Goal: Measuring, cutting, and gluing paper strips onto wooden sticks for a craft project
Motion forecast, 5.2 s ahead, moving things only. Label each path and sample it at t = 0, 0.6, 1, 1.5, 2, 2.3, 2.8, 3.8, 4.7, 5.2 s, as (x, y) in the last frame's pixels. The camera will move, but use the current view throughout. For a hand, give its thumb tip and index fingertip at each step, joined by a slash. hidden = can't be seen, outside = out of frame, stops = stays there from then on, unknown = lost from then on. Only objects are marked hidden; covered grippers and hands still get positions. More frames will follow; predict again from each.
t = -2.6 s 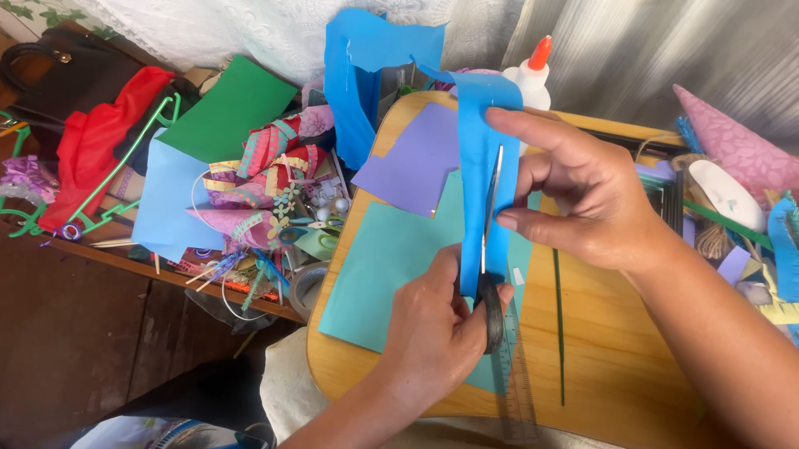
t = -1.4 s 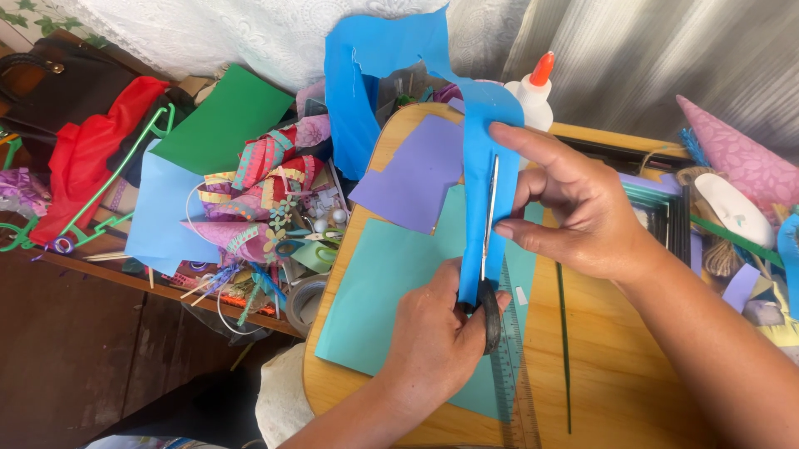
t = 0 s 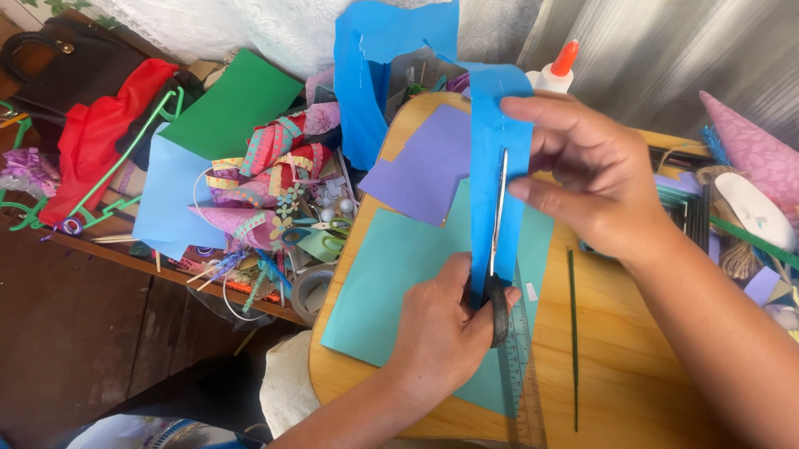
bright blue paper sheet: (487, 100) (475, 103) (476, 103) (477, 94) (474, 98) (488, 95) (478, 93) (481, 90) (469, 95) (485, 90)
left hand: (513, 294)/(487, 294) (513, 289)/(482, 292) (511, 292)/(486, 294) (516, 295)/(484, 298) (512, 294)/(484, 301) (515, 309)/(496, 304) (516, 306)/(483, 309) (518, 307)/(482, 311) (513, 304)/(490, 301) (517, 307)/(489, 311)
right hand: (510, 190)/(509, 108) (503, 203)/(504, 102) (502, 204)/(506, 106) (506, 210)/(503, 96) (502, 218)/(501, 102) (506, 187)/(509, 72) (500, 208)/(503, 87) (503, 206)/(505, 91) (493, 218)/(495, 101) (512, 180)/(514, 85)

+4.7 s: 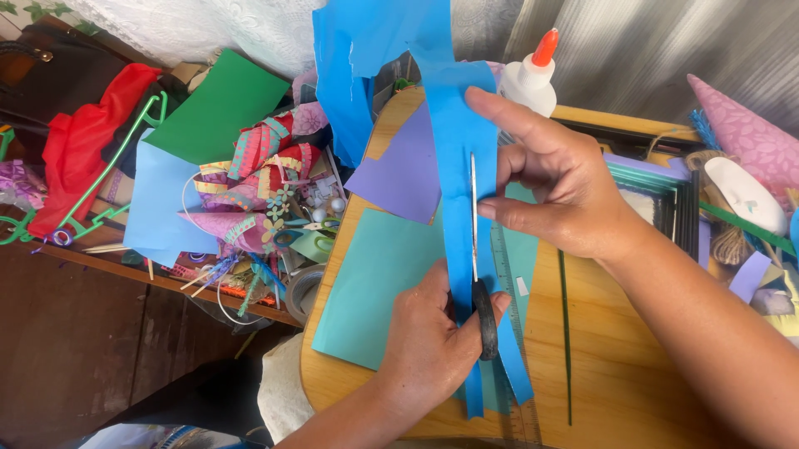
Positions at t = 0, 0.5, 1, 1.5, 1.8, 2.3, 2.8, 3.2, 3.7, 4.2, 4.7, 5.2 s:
bright blue paper sheet: (447, 92) (462, 87) (453, 90) (455, 92) (442, 97) (452, 97) (449, 102) (449, 103) (442, 107) (454, 105) (442, 111) (438, 114)
right hand: (478, 217)/(474, 97) (495, 178)/(491, 80) (487, 202)/(484, 89) (488, 205)/(488, 82) (478, 219)/(471, 101) (490, 170)/(473, 87) (490, 194)/(470, 95) (491, 198)/(471, 94) (485, 211)/(468, 101) (492, 187)/(483, 82) (483, 207)/(470, 97) (479, 219)/(466, 102)

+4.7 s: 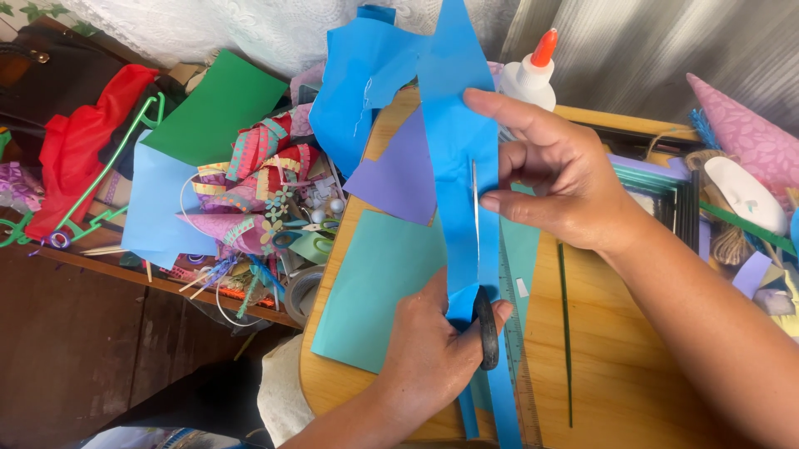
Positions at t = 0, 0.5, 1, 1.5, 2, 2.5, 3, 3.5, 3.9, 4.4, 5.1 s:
bright blue paper sheet: (442, 112) (438, 114) (437, 115) (450, 118) (439, 119) (431, 125) (429, 125) (424, 126) (435, 126) (430, 130) (425, 130)
left hand: (505, 307)/(491, 307) (503, 306)/(493, 300) (502, 306)/(490, 309) (510, 312)/(502, 307) (503, 303)/(491, 306) (501, 300)/(476, 310) (501, 300)/(484, 309) (499, 295)/(481, 306) (506, 302)/(486, 321) (505, 301)/(474, 318) (501, 298)/(474, 315)
right hand: (483, 208)/(470, 98) (479, 220)/(466, 102) (482, 223)/(466, 108) (487, 199)/(479, 86) (479, 211)/(465, 107) (473, 223)/(456, 119) (472, 227)/(460, 112) (468, 235)/(453, 123) (479, 193)/(458, 112) (473, 217)/(459, 111) (471, 226)/(453, 127)

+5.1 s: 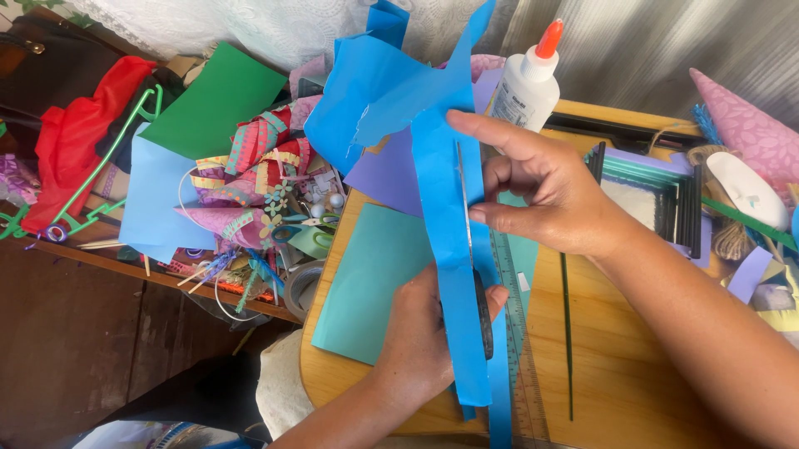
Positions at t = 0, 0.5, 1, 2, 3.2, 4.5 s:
bright blue paper sheet: (427, 122) (434, 121) (419, 125) (420, 124) (420, 126) (414, 133)
left hand: (502, 291)/(475, 309) (509, 296)/(479, 318) (507, 297)/(491, 306) (507, 300)/(491, 307) (507, 299)/(490, 307) (501, 294)/(483, 310)
right hand: (473, 220)/(455, 119) (484, 185)/(470, 91) (479, 204)/(450, 116) (475, 197)/(449, 113) (478, 209)/(459, 102) (472, 215)/(445, 119)

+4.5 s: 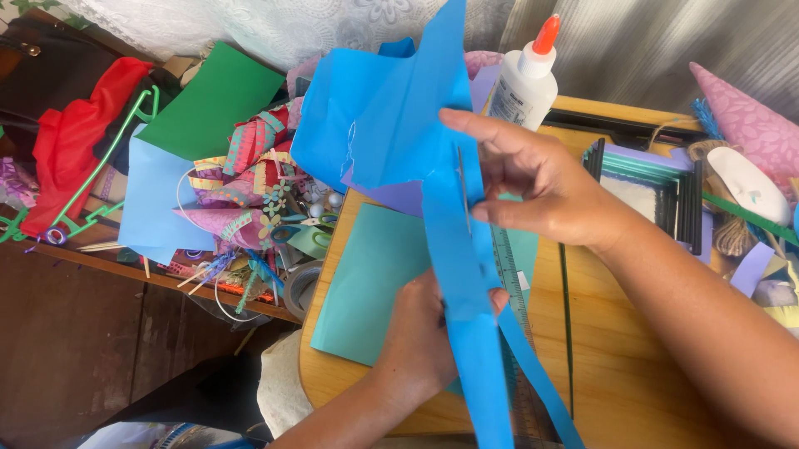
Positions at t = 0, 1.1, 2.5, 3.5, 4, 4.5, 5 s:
bright blue paper sheet: (409, 132) (408, 138) (403, 150) (401, 156) (400, 159) (401, 160) (393, 162)
left hand: (500, 293)/(482, 309) (506, 302)/(490, 307) (503, 291)/(484, 317) (502, 297)/(488, 302) (502, 298)/(493, 294) (506, 297)/(482, 301) (506, 294)/(473, 256)
right hand: (470, 214)/(441, 118) (479, 214)/(452, 109) (467, 218)/(439, 120) (474, 217)/(443, 120) (475, 225)/(442, 121) (474, 191)/(437, 114) (478, 214)/(435, 123)

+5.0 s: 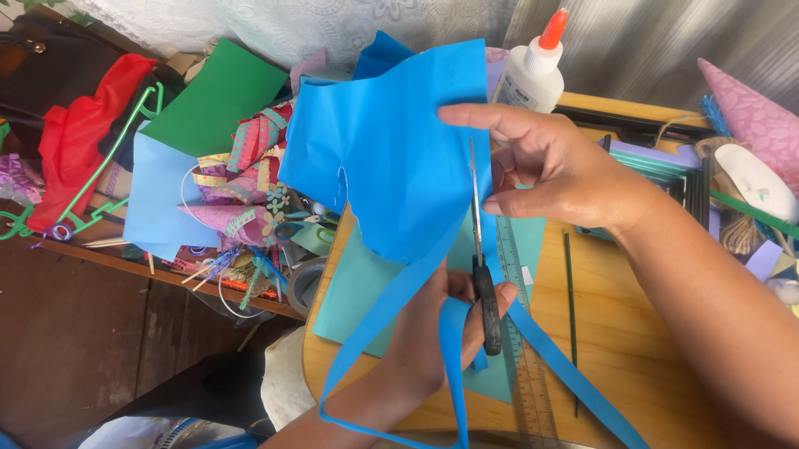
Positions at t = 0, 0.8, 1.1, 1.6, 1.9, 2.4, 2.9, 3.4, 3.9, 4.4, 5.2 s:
black-handled scissors: (479, 251) (481, 234) (479, 236) (477, 235) (477, 235) (479, 233) (477, 233) stops
bright blue paper sheet: (399, 157) (401, 144) (401, 146) (399, 147) (398, 147) (395, 158) (395, 161) (389, 167) (387, 165) (391, 171) (386, 181)
left hand: (511, 290)/(478, 253) (507, 272)/(485, 277) (509, 274)/(489, 275) (507, 275)/(498, 269) (508, 275)/(489, 280) (506, 270)/(493, 261) (504, 270)/(491, 267) (505, 264)/(479, 273) (502, 268)/(490, 267) (502, 272)/(488, 278) (501, 268)/(488, 268)
right hand: (484, 210)/(441, 118) (487, 201)/(451, 102) (487, 203)/(452, 106) (486, 205)/(452, 107) (485, 188)/(454, 101) (481, 178)/(455, 92) (481, 181)/(455, 96) (477, 195)/(453, 87) (482, 175)/(460, 78) (491, 152)/(453, 107) (489, 168)/(438, 122)

